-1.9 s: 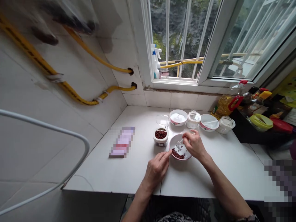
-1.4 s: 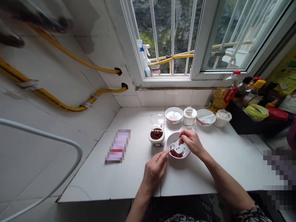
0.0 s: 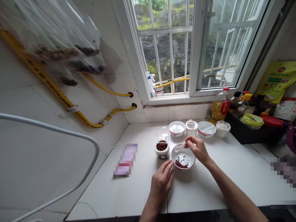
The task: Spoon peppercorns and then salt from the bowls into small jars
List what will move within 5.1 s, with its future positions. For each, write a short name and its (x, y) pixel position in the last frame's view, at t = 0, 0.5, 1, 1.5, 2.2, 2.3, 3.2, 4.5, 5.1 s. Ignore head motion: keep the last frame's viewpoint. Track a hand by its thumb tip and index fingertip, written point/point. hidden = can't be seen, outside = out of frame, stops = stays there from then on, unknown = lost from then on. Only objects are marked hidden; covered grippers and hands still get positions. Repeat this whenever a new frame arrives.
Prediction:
small white plastic spoon: (182, 146) (185, 155) (183, 154) (180, 150) (173, 141) (181, 144) (179, 152) (170, 141) (174, 141)
right hand: (186, 141)/(184, 143) (188, 147)/(185, 150) (187, 148)/(184, 150) (185, 143)/(184, 144) (182, 141)/(178, 142) (186, 142)/(183, 144) (184, 146)/(183, 148) (178, 139)/(177, 139) (183, 141)/(179, 141)

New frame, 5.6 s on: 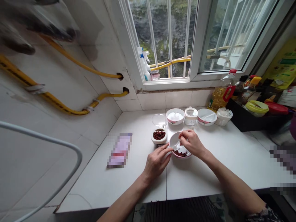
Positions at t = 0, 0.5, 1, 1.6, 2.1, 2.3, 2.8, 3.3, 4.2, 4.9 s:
small white plastic spoon: (177, 144) (178, 141) (177, 136) (165, 131) (187, 137) (181, 145) (182, 147) (185, 142) (181, 141) (178, 142)
right hand: (182, 137)/(180, 140) (185, 134)/(183, 135) (185, 130)/(183, 131) (175, 133)/(169, 134) (189, 132)/(187, 135) (185, 136)/(182, 141) (185, 139)/(183, 145) (188, 135)/(186, 140) (186, 135)/(184, 137) (184, 134)/(182, 135)

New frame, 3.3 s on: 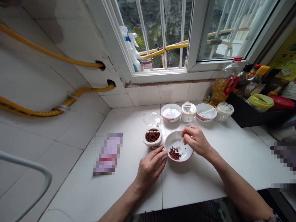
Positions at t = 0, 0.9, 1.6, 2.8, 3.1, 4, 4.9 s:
small white plastic spoon: (182, 144) (178, 142) (175, 143) (179, 139) (172, 146) (175, 139) (158, 134)
right hand: (186, 135)/(184, 141) (184, 134)/(181, 137) (182, 135)/(180, 136) (183, 132)/(180, 136) (178, 138)/(175, 142) (182, 131)/(181, 132) (171, 134)/(163, 136)

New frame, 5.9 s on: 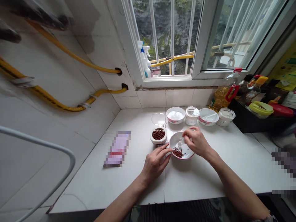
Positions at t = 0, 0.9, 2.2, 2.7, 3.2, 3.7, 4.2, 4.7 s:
small white plastic spoon: (181, 141) (177, 135) (176, 144) (179, 140) (179, 138) (180, 138) (180, 135) (166, 131)
right hand: (186, 136)/(183, 140) (184, 129)/(183, 131) (182, 137)/(180, 140) (186, 133)/(184, 134) (186, 132)/(184, 133) (187, 131)/(185, 133) (186, 128)/(186, 130) (176, 133)/(170, 134)

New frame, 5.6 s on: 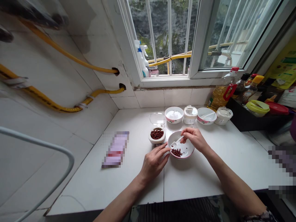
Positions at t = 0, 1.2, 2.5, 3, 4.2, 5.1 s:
small white plastic spoon: (177, 141) (176, 143) (175, 131) (182, 141) (178, 145) (178, 143)
right hand: (183, 134)/(182, 136) (182, 135)/(181, 136) (184, 128)/(182, 128) (184, 136)/(182, 140) (184, 137)/(183, 142) (184, 135)/(185, 139)

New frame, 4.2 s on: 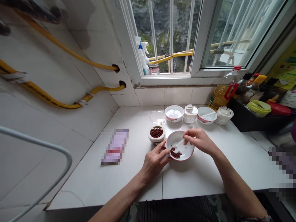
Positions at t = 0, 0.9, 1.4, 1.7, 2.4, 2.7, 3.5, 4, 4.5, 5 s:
small white plastic spoon: (178, 144) (178, 141) (178, 138) (167, 128) (178, 144) (175, 146) (178, 140) (166, 128) (180, 139) (175, 145)
right hand: (183, 136)/(183, 141) (184, 134)/(185, 138) (184, 131)/(185, 133) (177, 127)/(175, 129) (183, 137)/(182, 142) (182, 138)/(180, 143) (184, 132)/(185, 134) (176, 128)/(174, 129) (186, 133)/(183, 137) (182, 138)/(180, 142)

